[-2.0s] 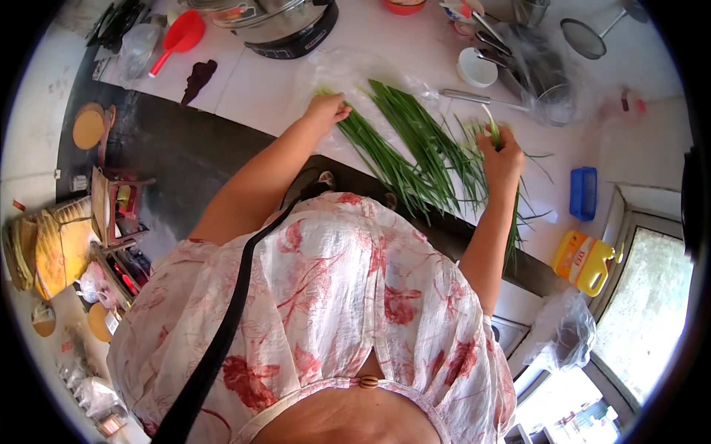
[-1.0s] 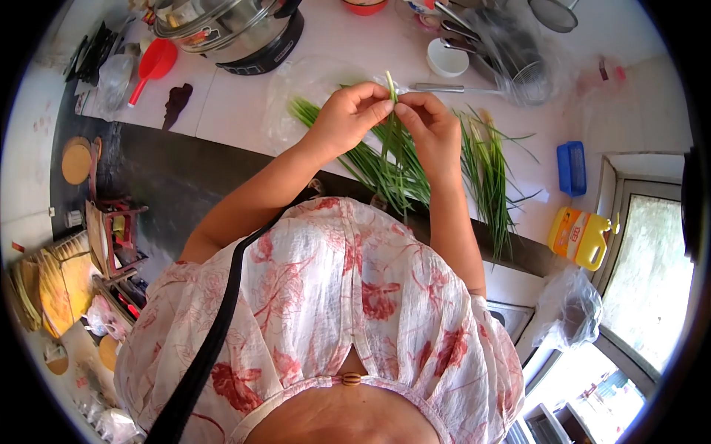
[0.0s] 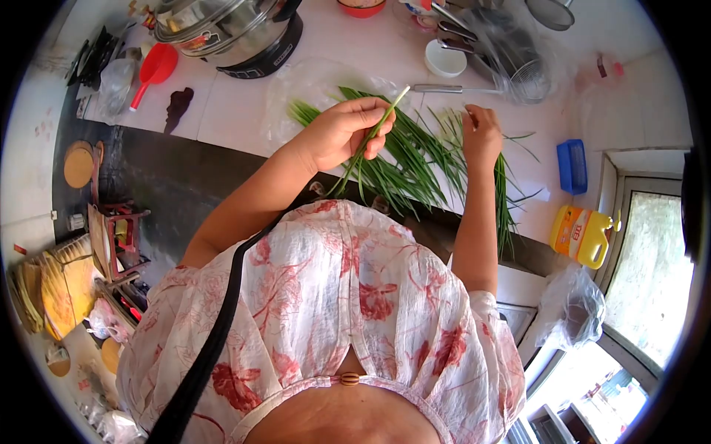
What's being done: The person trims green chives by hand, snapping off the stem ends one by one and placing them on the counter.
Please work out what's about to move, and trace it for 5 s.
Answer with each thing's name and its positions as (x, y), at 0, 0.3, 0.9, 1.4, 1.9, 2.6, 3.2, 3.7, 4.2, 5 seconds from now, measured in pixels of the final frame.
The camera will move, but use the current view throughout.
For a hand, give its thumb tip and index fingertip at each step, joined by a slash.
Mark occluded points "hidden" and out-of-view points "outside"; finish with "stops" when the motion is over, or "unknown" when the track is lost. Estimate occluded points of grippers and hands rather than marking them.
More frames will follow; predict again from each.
green chive stalk: (382, 120) (390, 124) (390, 124) (379, 120) (349, 115) (331, 125) hidden hidden hidden hidden
green chive stalk: hidden hidden hidden hidden hidden hidden (365, 118) (366, 93) (377, 103) (382, 127)
left hand: (381, 107)/(390, 118) (387, 109)/(399, 120) (395, 121)/(401, 134) (377, 104)/(391, 121) (338, 90)/(345, 92) (330, 112)/(327, 105) (338, 110)/(338, 104) (351, 81)/(360, 77) (373, 93)/(381, 90) (381, 125)/(389, 111)
right hand: (467, 112)/(472, 108) (408, 108)/(404, 107) (406, 108)/(403, 116) (440, 109)/(445, 109) (372, 152)/(372, 142) (356, 138)/(356, 128) (398, 139)/(401, 128) (375, 114)/(370, 112) (380, 115)/(379, 108) (441, 102)/(443, 100)

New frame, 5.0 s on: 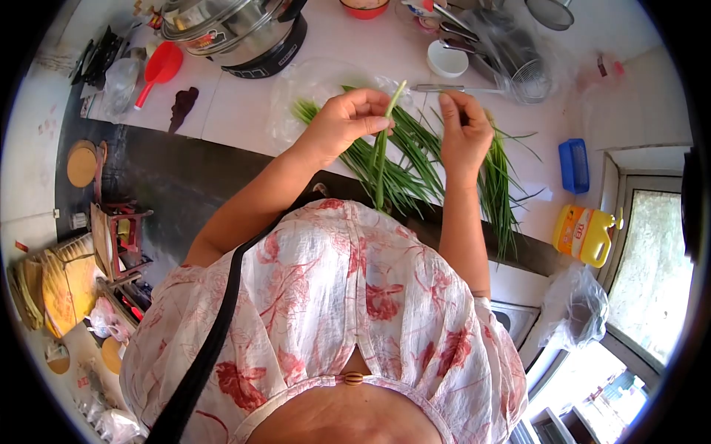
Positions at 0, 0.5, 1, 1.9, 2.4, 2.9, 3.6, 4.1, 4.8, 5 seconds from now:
green chive stalk: (386, 122) (390, 116) (393, 118) (393, 128) (343, 122) (327, 122) hidden hidden hidden hidden
left hand: (384, 121)/(393, 107) (384, 112)/(393, 102) (398, 122)/(395, 115) (393, 124)/(400, 128) (330, 99)/(334, 101) (317, 102)/(309, 98) (346, 94)/(346, 96) (341, 99)/(345, 103) (339, 90)/(339, 93) (349, 84)/(346, 88)
right hand: (443, 99)/(445, 96) (422, 105)/(424, 94) (399, 105)/(401, 104) (451, 90)/(451, 93) (467, 139)/(469, 138) (463, 140)/(465, 139) (429, 160)/(430, 157) (385, 130)/(382, 126) (411, 154)/(407, 150) (414, 163)/(411, 160)

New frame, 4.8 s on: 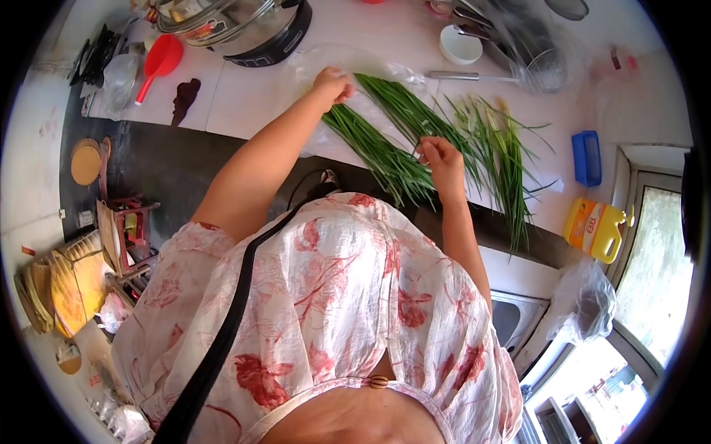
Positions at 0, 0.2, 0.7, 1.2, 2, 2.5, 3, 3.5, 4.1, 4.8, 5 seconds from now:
green chive stalk: hidden hidden (386, 113) (396, 99) (377, 74) (414, 108) (410, 116) (424, 112) (418, 112) (356, 105) (339, 111)
left hand: (348, 77)/(348, 80) (358, 70)/(356, 75) (380, 96)/(381, 100) (393, 104)/(394, 98) (378, 59)/(381, 54) (412, 108)/(419, 96) (408, 113)/(421, 112) (424, 124)/(424, 113) (418, 112)/(423, 118) (345, 86)/(351, 87) (331, 102)/(334, 101)
right hand: (426, 144)/(422, 141) (430, 154)/(426, 150) (424, 131)/(423, 128) (405, 121)/(406, 114) (426, 121)/(411, 125) (422, 110)/(425, 99) (486, 111)/(492, 107) (420, 106)/(423, 108) (432, 103)/(428, 106) (491, 132)/(496, 134) (494, 137)/(503, 142)

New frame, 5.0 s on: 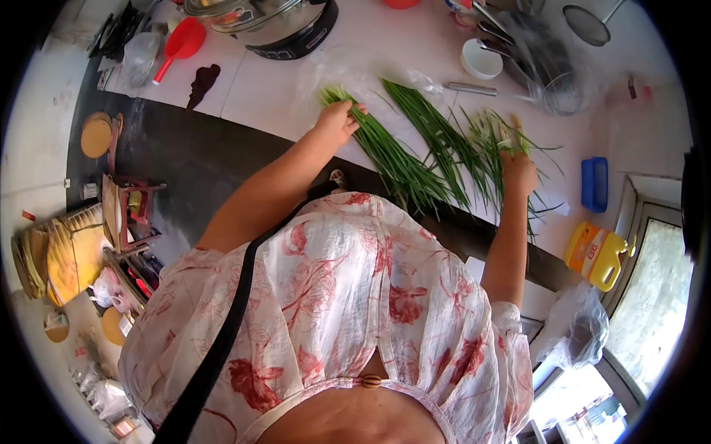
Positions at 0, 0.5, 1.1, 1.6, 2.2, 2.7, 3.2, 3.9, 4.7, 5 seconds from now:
bunch of green chives: (431, 128) (431, 128) (421, 109) (419, 115) (418, 131) stops
clear plastic bag: (353, 75) (353, 75) (359, 67) (356, 60) (372, 69) (360, 68) stops
left hand: (348, 102)/(351, 102) (344, 101)/(338, 101) (365, 77)/(359, 68) (349, 20)/(360, 27) (356, 56)/(362, 59) (352, 102)/(356, 105) (342, 110)/(348, 113) (369, 104)/(376, 106) (419, 78)/(421, 74) (424, 83)/(429, 84)
right hand: (506, 154)/(514, 160) (420, 125)/(419, 114) (399, 107)/(407, 84) (410, 114)/(408, 92) (424, 117)/(425, 114) (438, 115)/(438, 112) (424, 114)/(428, 112) (428, 94)/(428, 93) (427, 95)/(427, 77) (440, 89)/(444, 83)

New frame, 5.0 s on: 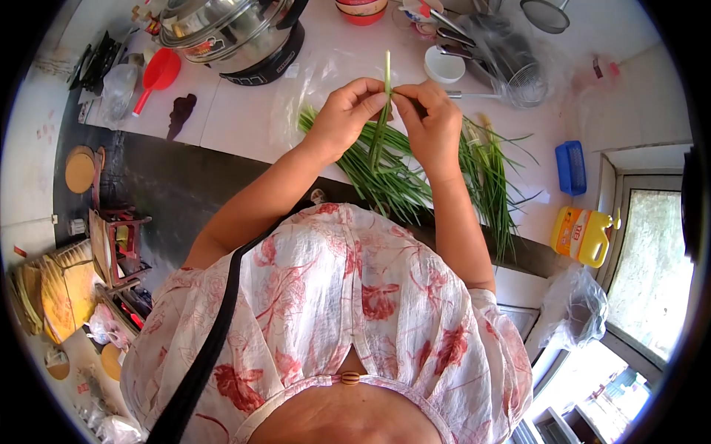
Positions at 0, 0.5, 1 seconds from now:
left hand: (385, 94)/(390, 95) (387, 106)/(398, 110) (381, 96)/(394, 101)
right hand: (400, 98)/(403, 92) (447, 83)/(450, 82) (421, 101)/(423, 90)

